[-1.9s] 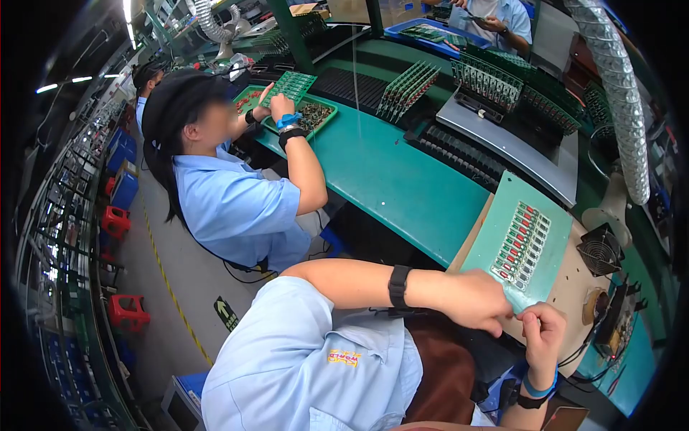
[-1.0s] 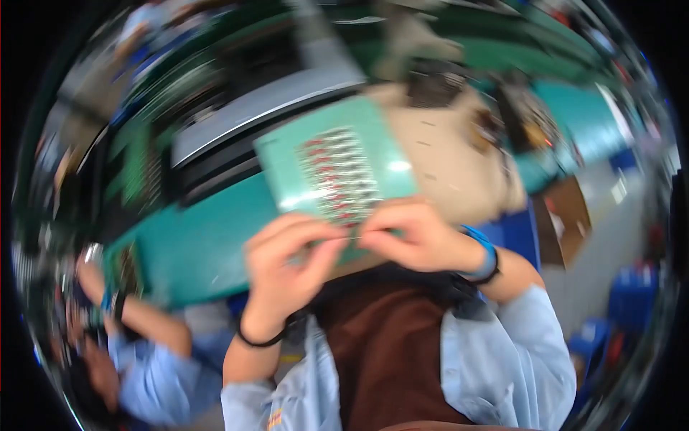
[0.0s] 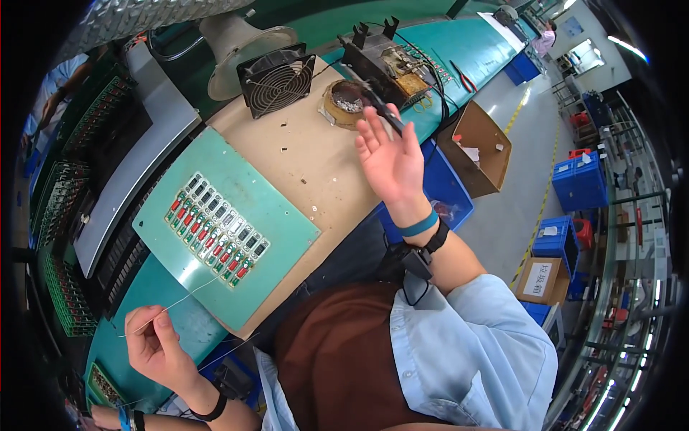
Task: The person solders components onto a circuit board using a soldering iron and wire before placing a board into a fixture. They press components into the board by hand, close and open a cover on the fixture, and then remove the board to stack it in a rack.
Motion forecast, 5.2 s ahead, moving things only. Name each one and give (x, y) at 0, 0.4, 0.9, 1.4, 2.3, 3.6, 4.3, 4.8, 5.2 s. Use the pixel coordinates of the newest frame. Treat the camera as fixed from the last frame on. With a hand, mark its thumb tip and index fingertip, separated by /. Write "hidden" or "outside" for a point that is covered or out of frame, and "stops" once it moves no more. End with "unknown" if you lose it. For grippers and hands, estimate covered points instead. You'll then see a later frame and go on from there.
black soldering iron: (379, 105) (405, 120) (413, 138) (424, 144) (234, 213) (204, 209) (198, 209) (199, 208) (206, 208)
thin silver solder wire: (168, 307) (162, 312) (163, 311) (162, 314) (114, 227) (127, 220) (131, 218) (132, 218) (129, 224)
left hand: (158, 311)/(155, 308) (151, 317)/(149, 313) (151, 316)/(149, 309) (151, 318)/(149, 311) (107, 234)/(103, 227) (116, 225)/(114, 214) (121, 222)/(120, 211) (122, 222)/(122, 212) (119, 230)/(117, 218)
right hand: (412, 122)/(389, 106) (429, 134)/(414, 111) (416, 146)/(410, 131) (465, 165)/(435, 134) (254, 241)/(251, 196) (234, 270)/(228, 220) (233, 260)/(218, 220) (233, 260)/(219, 218) (235, 267)/(232, 219)

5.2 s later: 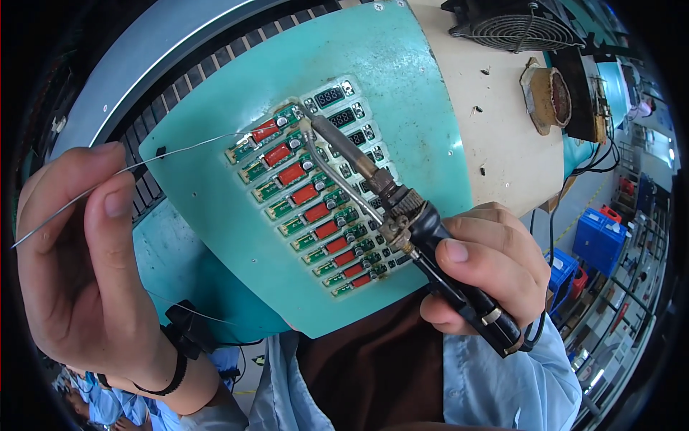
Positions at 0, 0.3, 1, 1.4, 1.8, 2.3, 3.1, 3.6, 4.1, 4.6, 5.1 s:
black soldering iron: (422, 226) (408, 239) (403, 239) (401, 240) (420, 254) (408, 256) (407, 253) (427, 270) (416, 265) (415, 264) (437, 279)
thin silver solder wire: (131, 167) (146, 169) (155, 176) (160, 179) (166, 184) (179, 185) (174, 184) (189, 197) (215, 200) (217, 194) (217, 218)
left hand: (104, 186)/(101, 154) (123, 184)/(112, 150) unknown

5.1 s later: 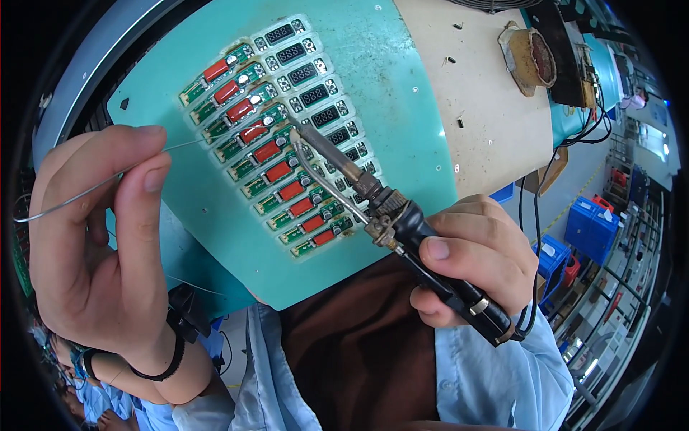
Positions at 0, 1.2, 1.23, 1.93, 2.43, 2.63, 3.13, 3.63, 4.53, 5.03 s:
black soldering iron: (408, 225) (388, 225) (387, 225) (406, 244) (397, 240) (396, 239) (415, 244) (403, 254) (405, 255) (417, 266)
thin silver solder wire: (162, 151) (188, 147) (187, 149) (206, 164) (217, 166) (220, 163) (211, 168) (223, 188) (231, 179) (237, 194)
left hand: (137, 165)/(134, 136) (162, 159)/(163, 132) (162, 160)/(161, 134) (180, 173)/(179, 145) (193, 173)/(194, 148) (195, 170)/(195, 147) (186, 173)/(184, 155) (202, 192)/(204, 168) (210, 184)/(212, 161) (214, 197)/(215, 180)
right hand: (405, 289)/(421, 243) (394, 283)/(403, 242) (393, 283)/(402, 241) (406, 297)/(418, 259) (400, 294)/(410, 256) (399, 294)/(409, 256) (409, 300)/(424, 264) (409, 300)/(417, 271) (409, 310)/(423, 268) (417, 310)/(430, 282)

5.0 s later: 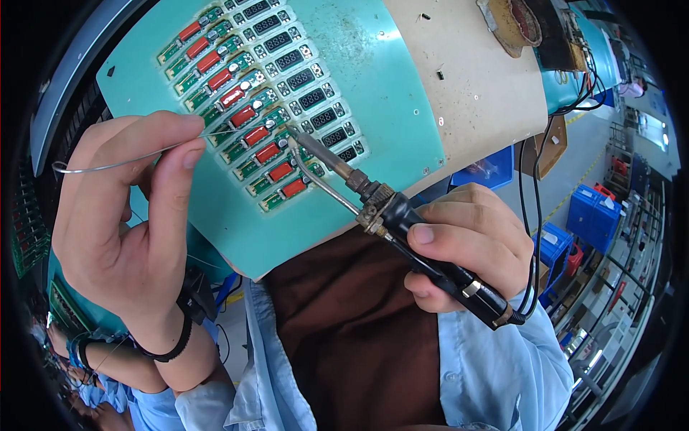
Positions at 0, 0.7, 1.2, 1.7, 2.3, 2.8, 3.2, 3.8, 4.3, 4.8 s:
black soldering iron: (396, 218) (390, 216) (390, 217) (420, 234) (397, 233) (396, 233) (397, 232) (421, 240) (409, 246) (404, 248)
thin silver solder wire: (198, 137) (218, 146) (221, 142) (218, 154) (233, 165) (231, 155) (232, 160) (226, 161) (243, 173) (254, 177)
left hand: (177, 142)/(177, 121) (201, 149)/(204, 127) (204, 144)/(211, 124) (200, 155)/(205, 136) (219, 161)/(223, 146) (216, 157)/(218, 140) (215, 160)/(218, 145) (214, 161)/(215, 149) (230, 171)/(232, 160) (240, 175)/(242, 164)
right hand: (401, 274)/(410, 232) (394, 270)/(401, 230) (395, 270)/(402, 230) (417, 285)/(433, 249) (403, 278)/(409, 244) (403, 277)/(406, 245) (402, 276)/(405, 245) (415, 285)/(428, 253) (410, 284)/(420, 256) (408, 283)/(413, 256)

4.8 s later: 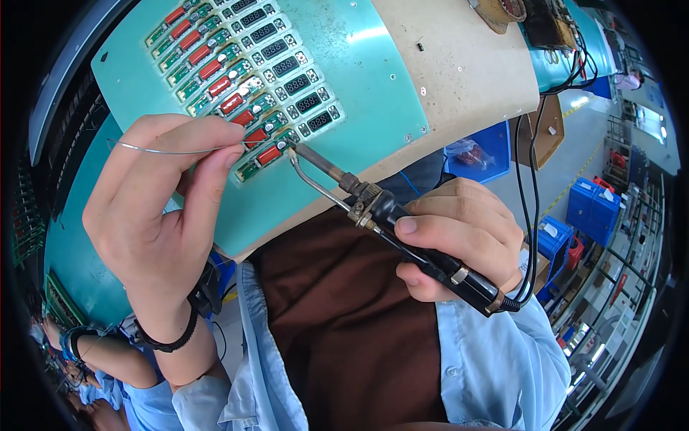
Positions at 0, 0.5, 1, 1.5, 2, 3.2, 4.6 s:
black soldering iron: (385, 213) (386, 215) (468, 158) (538, 59) (541, 82) (538, 33) (538, 33)
thin silver solder wire: (230, 145) (231, 143) (163, 165) (127, 163) (115, 216) (164, 202) (197, 284)
green fixture with hinged orange cover: (251, 73) (251, 73) (251, 73) (251, 73) (251, 73) (252, 72) (204, 97)
left hand: (218, 145)/(218, 132) (215, 140)/(223, 125) (155, 166)/(149, 152) (115, 160)/(110, 156) (97, 214)/(97, 200) (171, 199)/(166, 168) (196, 266)/(220, 221)
right hand: (396, 259)/(398, 224) (396, 262)/(398, 228) (461, 240)/(480, 182) (551, 99)/(556, 74) (528, 108)/(545, 95) (398, 40)/(381, 4) (462, 77)/(368, 20)

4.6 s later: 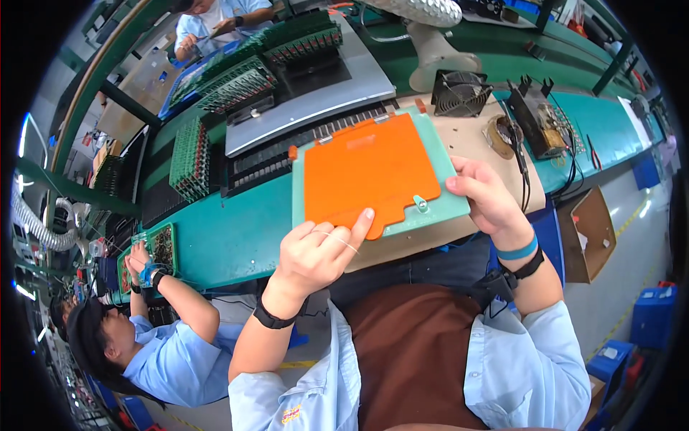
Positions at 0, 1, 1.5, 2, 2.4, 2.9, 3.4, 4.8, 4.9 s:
thin silver solder wire: (338, 239) (326, 215) (325, 221) (306, 227) (272, 210) (244, 139) (248, 128) (298, 216) (295, 174)
green fixture with hinged orange cover: (371, 175) (363, 175) (363, 175) (363, 175) (365, 173) (362, 172) (357, 163) (358, 183) (367, 177)
green circuit board panel with red components: hidden hidden hidden hidden hidden (356, 174) (355, 165) (462, 220) (467, 220)
left hand: (338, 237)/(367, 210) (349, 241)/(338, 228) (352, 243)/(335, 235) (335, 240)/(325, 215) (310, 215)/(305, 192) (277, 136)/(278, 125) (278, 126)/(278, 116) (312, 233)/(318, 202) (310, 191)/(313, 168)
right hand: (446, 175)/(423, 160) (426, 210)/(427, 195) (420, 214)/(419, 202) (427, 209)/(422, 186) (438, 178)/(433, 156) (378, 196)/(357, 162) (383, 184)/(362, 163) (493, 219)/(484, 210) (498, 217)/(489, 209)

